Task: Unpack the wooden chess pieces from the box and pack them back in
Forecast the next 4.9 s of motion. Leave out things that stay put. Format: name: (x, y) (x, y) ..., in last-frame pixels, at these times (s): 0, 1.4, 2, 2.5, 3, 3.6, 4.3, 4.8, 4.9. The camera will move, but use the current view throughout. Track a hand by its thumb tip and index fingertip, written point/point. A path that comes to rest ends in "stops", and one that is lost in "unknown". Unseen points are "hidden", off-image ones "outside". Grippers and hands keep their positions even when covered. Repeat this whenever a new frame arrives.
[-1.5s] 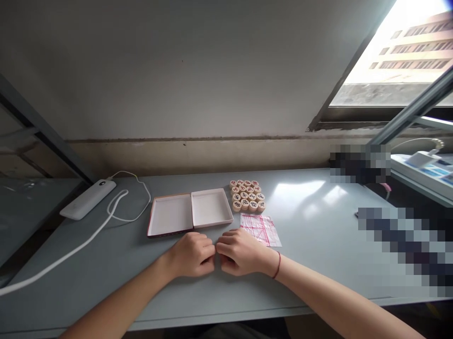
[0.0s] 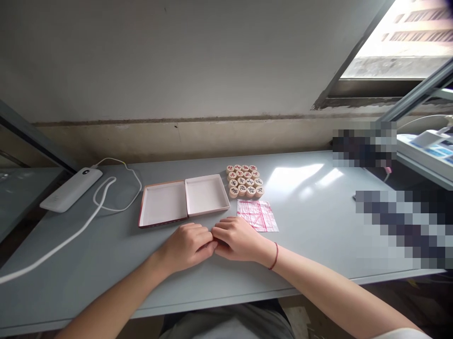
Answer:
white box tray: (207, 195) (207, 195) (207, 197) (206, 204) (207, 207) (207, 206) (208, 205) (208, 210) (208, 210)
folded red-lined chess board sheet: (257, 216) (254, 215) (247, 228) (203, 209) (204, 209) stops
round wooden chess piece: (230, 169) (230, 169) (230, 169) (230, 169) (230, 169) (230, 169) (225, 168) (201, 178) (201, 179)
left hand: (213, 242)/(207, 252) (213, 243)/(205, 252) (190, 189)/(189, 183) (184, 197)/(187, 186) (185, 196)/(188, 187) (183, 194)/(187, 187) (184, 194)/(188, 187) (204, 191)/(207, 177) (203, 190)/(207, 181)
right hand: (216, 241)/(222, 245) (258, 208)/(250, 203) (252, 213)/(251, 214) (205, 197)/(202, 187) (205, 198)/(201, 188) (201, 213)/(206, 209) (226, 171)/(224, 170) (201, 184)/(201, 179) (202, 184)/(202, 176)

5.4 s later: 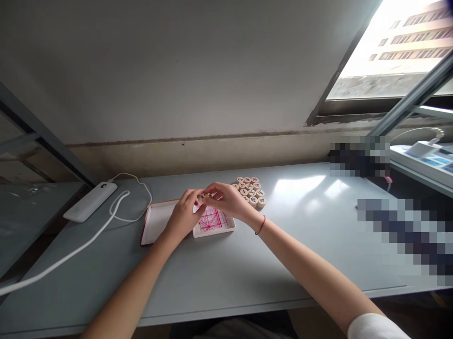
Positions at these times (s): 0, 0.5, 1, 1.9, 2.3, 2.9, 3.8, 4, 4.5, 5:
round wooden chess piece: (200, 199) (199, 209) hidden hidden hidden hidden hidden hidden hidden hidden
round wooden chess piece: (207, 196) (210, 203) (198, 206) (198, 204) hidden hidden hidden hidden hidden hidden
round wooden chess piece: (240, 180) (240, 180) (240, 180) (239, 178) (235, 173) (207, 198) (198, 208) (199, 209) hidden hidden
round wooden chess piece: hidden hidden hidden hidden (235, 179) (215, 201) (212, 206) (208, 207) stops
left hand: (202, 205)/(206, 194) (201, 209)/(201, 198) (195, 213)/(198, 197) (205, 208)/(202, 198) (212, 201)/(210, 192) (211, 201)/(214, 191) (200, 210)/(202, 198) (199, 212)/(203, 200) (209, 207)/(208, 197) (212, 205)/(210, 197)
right hand: (204, 201)/(204, 198) (212, 209)/(202, 204) (204, 210)/(200, 206) (237, 183)/(237, 176) (233, 178)/(231, 172) (209, 197)/(210, 193) (212, 209)/(206, 207) (213, 209)/(207, 207) (218, 199)/(215, 195) (243, 181)/(243, 176)

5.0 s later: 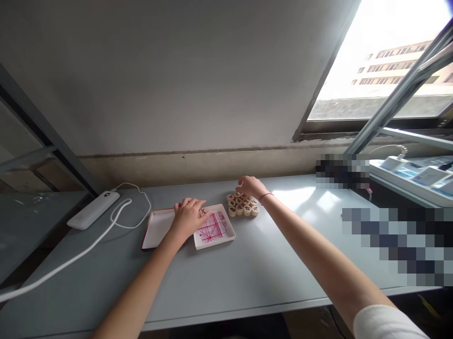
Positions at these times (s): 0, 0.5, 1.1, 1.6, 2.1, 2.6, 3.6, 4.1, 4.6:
round wooden chess piece: (241, 188) (241, 188) (238, 179) (215, 205) (210, 211) hidden hidden hidden hidden
round wooden chess piece: hidden hidden (238, 183) (218, 208) (225, 207) (212, 213) (211, 216) stops
round wooden chess piece: (249, 189) (249, 189) (249, 189) (249, 189) (249, 189) (249, 189) (247, 190) (220, 210) (220, 217)
round wooden chess piece: hidden hidden hidden hidden hidden hidden hidden (224, 212) (227, 203)
left hand: (209, 211)/(207, 204) (208, 212)/(207, 208) (208, 211)/(208, 204) (216, 211)/(218, 202) (212, 212)/(212, 212) (209, 218)/(212, 209) (213, 223)/(210, 208) (219, 218)/(224, 207) (223, 220)/(223, 222)
right hand: (238, 189)/(239, 185) (241, 192)/(239, 189) (234, 184)/(235, 179) (214, 207)/(212, 206) (220, 209)/(219, 206) (215, 214)/(213, 217) (246, 190)/(250, 191) (217, 214)/(218, 212) (224, 204)/(224, 203)

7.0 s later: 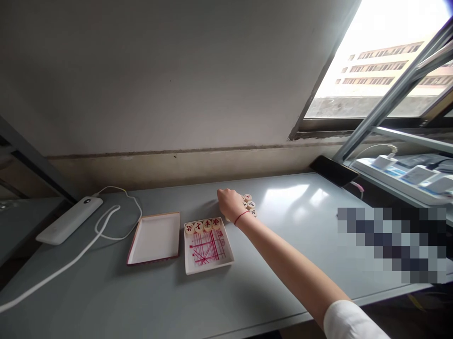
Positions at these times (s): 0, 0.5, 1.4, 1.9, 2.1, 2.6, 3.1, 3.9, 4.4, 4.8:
round wooden chess piece: hidden (215, 206) (201, 227) (192, 240) hidden hidden hidden hidden hidden hidden
round wooden chess piece: hidden hidden (206, 227) (210, 229) (196, 241) (193, 242) stops
round wooden chess piece: (234, 198) (234, 198) (234, 198) (234, 198) (234, 198) (234, 198) (226, 204) (210, 217) (194, 217) (205, 238)
round wooden chess piece: hidden hidden hidden hidden hidden hidden hidden (214, 220) (222, 215) (226, 213)
right hand: (226, 203)/(220, 201) (217, 209)/(210, 204) (202, 228)/(204, 221) (208, 232)/(200, 229) (200, 241)/(191, 237) (197, 242)/(197, 247) (231, 196)/(234, 195) (206, 223)/(206, 217) (219, 216)/(216, 213) (224, 217)/(218, 211)

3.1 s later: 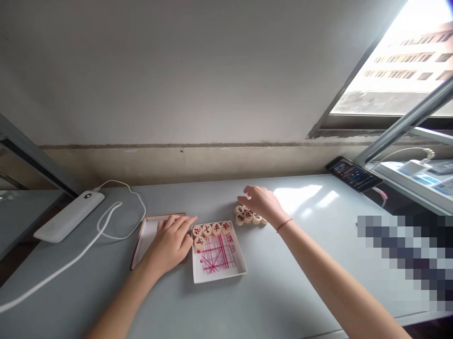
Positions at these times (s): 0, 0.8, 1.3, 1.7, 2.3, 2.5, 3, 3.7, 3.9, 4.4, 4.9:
round wooden chess piece: (238, 206) (223, 222) (206, 220) (216, 243) hidden hidden hidden hidden hidden hidden hidden
round wooden chess piece: hidden (226, 224) (235, 218) (239, 216) (210, 240) stops
round wooden chess piece: (253, 200) (253, 200) (253, 200) (253, 200) (253, 200) (253, 200) (251, 200) (249, 201) (249, 199) (248, 198) (231, 221)
left hand: (186, 232)/(198, 219) (221, 232)/(226, 221) (204, 225)/(205, 223) (214, 245)/(212, 248) (204, 245)/(212, 226) (204, 244)/(212, 226) (213, 241)/(215, 222) (216, 245)/(216, 222) (216, 244)/(215, 222) (215, 243)/(215, 222) (234, 230)/(235, 215)
right hand: (242, 197)/(245, 195) (219, 229)/(217, 222) (232, 221)/(228, 218) (238, 222)/(231, 215) (212, 249)/(213, 248) (214, 245)/(213, 244) (243, 209)/(240, 206) (248, 201)/(248, 200) (248, 201)/(248, 198) (247, 202)/(245, 192) (233, 216)/(227, 213)

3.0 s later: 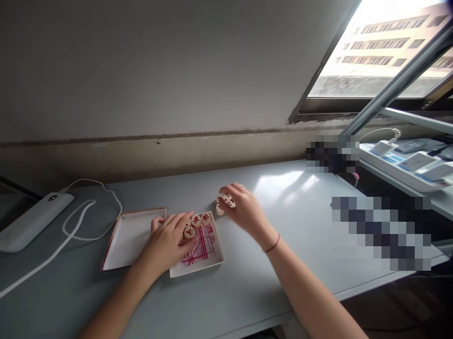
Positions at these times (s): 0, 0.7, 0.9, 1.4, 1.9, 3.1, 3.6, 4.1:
round wooden chess piece: (232, 190) (230, 191) (230, 190) (229, 189) (204, 214) hidden hidden hidden
round wooden chess piece: hidden hidden hidden hidden (209, 215) (199, 234) stops
left hand: (191, 235)/(194, 215) (194, 238)/(194, 215) (194, 237)/(194, 215) (194, 237)/(194, 215) (207, 223)/(209, 207) (195, 239)/(200, 215) (202, 235)/(200, 215) (206, 237)/(200, 214)
right hand: (220, 200)/(218, 197) (228, 191)/(229, 190) (229, 192)/(229, 189) (228, 192)/(226, 182) (205, 208)/(202, 205) (202, 236)/(202, 237) (233, 185)/(237, 185) (236, 187)/(239, 186)

